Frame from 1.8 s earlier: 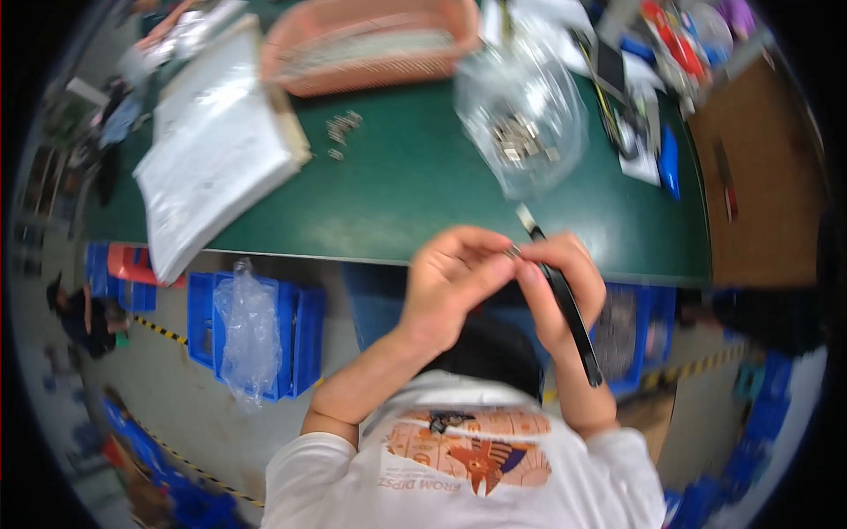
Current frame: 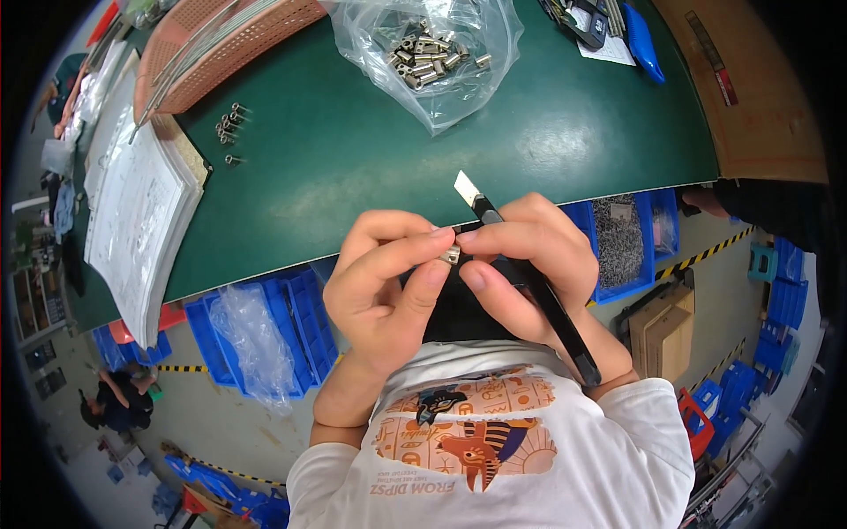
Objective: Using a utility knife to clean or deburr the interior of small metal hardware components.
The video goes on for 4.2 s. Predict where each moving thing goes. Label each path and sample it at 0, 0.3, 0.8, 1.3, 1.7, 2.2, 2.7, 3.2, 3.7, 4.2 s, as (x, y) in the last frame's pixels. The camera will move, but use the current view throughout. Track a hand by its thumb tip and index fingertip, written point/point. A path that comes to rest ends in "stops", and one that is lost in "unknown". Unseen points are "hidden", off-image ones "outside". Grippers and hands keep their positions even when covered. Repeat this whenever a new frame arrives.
black utility knife: (532, 278) (540, 266) (544, 275) (555, 276) (562, 329) (552, 341) (545, 343) (538, 347) stops
small metal cylindrical sleeve: (451, 254) (463, 259) (465, 265) (456, 272) (453, 274) (448, 278) (446, 278) stops
left hand: (444, 270)/(440, 231) (467, 267)/(442, 241) (479, 278)/(452, 254) (467, 278)/(442, 259) (465, 296)/(432, 268) (451, 299)/(428, 278) (449, 296)/(427, 283) (444, 296)/(425, 285) (440, 298)/(421, 287) (435, 296)/(418, 284)
right hand: (469, 262)/(470, 239) (476, 251)/(457, 263) (474, 267)/(458, 278) (492, 259)/(475, 244) (549, 363)/(509, 318) (495, 364)/(486, 327) (481, 362)/(479, 325) (476, 370)/(468, 322) (477, 358)/(473, 326) (476, 339)/(476, 315)

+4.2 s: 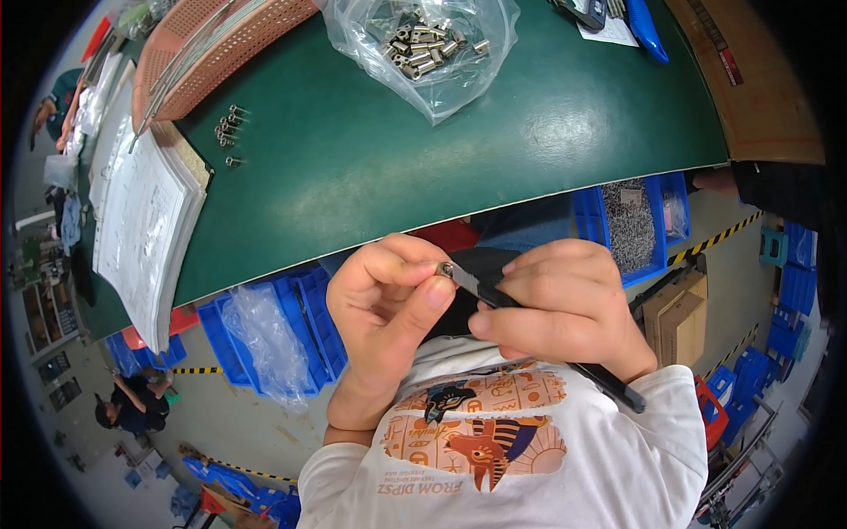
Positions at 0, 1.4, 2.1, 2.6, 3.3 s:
left hand: (439, 289)/(421, 278) (438, 293)/(421, 281) (445, 294)/(421, 290) (448, 296)/(420, 288) (454, 293)/(425, 295)
right hand: (483, 333)/(481, 308) (480, 321)/(476, 303) (482, 318)/(476, 309) (485, 339)/(480, 322) (485, 341)/(482, 326)

